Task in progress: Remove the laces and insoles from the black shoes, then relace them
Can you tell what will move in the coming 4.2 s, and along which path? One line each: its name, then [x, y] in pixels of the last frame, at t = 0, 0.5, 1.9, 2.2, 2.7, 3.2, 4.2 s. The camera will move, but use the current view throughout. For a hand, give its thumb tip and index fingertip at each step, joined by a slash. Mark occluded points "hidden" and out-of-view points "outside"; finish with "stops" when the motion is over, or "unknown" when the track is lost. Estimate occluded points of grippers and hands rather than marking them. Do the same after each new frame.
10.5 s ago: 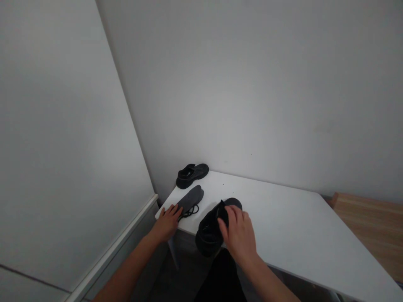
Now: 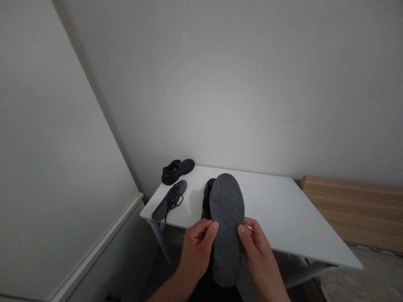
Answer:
black shoe: [207, 204] [207, 204] [226, 211] [224, 213] [223, 212] [221, 212] [222, 216]
gray insole: [227, 228] [220, 226] [257, 208] [246, 209] [244, 226] [232, 214] hidden
left hand: [217, 224]/[215, 243] [212, 217]/[213, 213] [225, 202]/[225, 196] [223, 194]/[223, 193] [220, 194]/[222, 191] [218, 193]/[222, 189] [217, 192]/[221, 194]
right hand: [239, 229]/[236, 224] [233, 254]/[233, 244] [259, 234]/[265, 234] [254, 224]/[260, 235] [243, 217]/[246, 225] [225, 203]/[225, 202] unknown

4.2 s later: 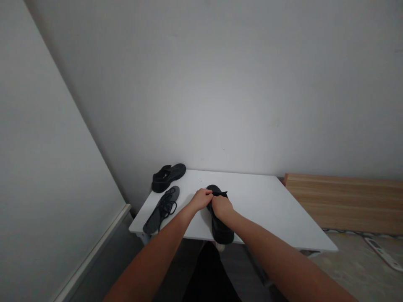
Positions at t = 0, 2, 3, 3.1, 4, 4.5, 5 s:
black shoe: [220, 220] [220, 218] [220, 209] stops
left hand: [212, 196]/[216, 198] [208, 192]/[205, 182] [223, 238]/[221, 239] [224, 238]/[221, 239] [228, 240]/[223, 234] stops

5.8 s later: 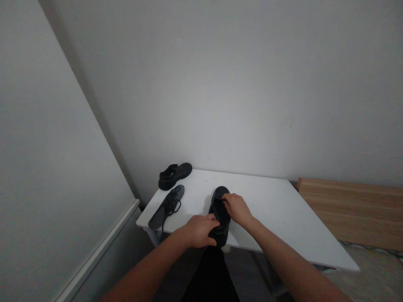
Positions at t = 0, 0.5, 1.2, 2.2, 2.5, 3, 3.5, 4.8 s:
black shoe: [220, 215] [221, 216] [220, 216] [222, 222] stops
black shoelace: [171, 204] [171, 204] [171, 204] [171, 204] [171, 204] [170, 204] [169, 201] [243, 206]
left hand: [215, 244]/[218, 230] [215, 238]/[223, 226] [210, 240]/[214, 223] [221, 247]/[227, 240] [222, 248]/[228, 241] [171, 209]/[169, 205] [162, 190]/[163, 192] [133, 181]/[132, 183]
right hand: [225, 202]/[222, 200] [225, 197]/[222, 196] [225, 206]/[222, 199] [222, 219]/[217, 204] [222, 216]/[217, 209] [234, 231]/[227, 223] [241, 245]/[234, 237] unknown

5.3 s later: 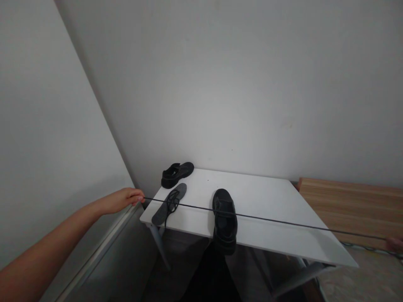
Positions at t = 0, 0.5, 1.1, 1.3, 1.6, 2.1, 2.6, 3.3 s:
black shoelace: [258, 218] [239, 196] [226, 187] [227, 187] [225, 187] [222, 187] [221, 187] [218, 187]
left hand: [146, 195]/[142, 202] [180, 157]/[182, 158] [210, 200]/[209, 199] [210, 198]/[209, 199] [210, 199]/[208, 198] [209, 199]/[208, 199] [209, 199]/[207, 200] [216, 197]/[213, 197]

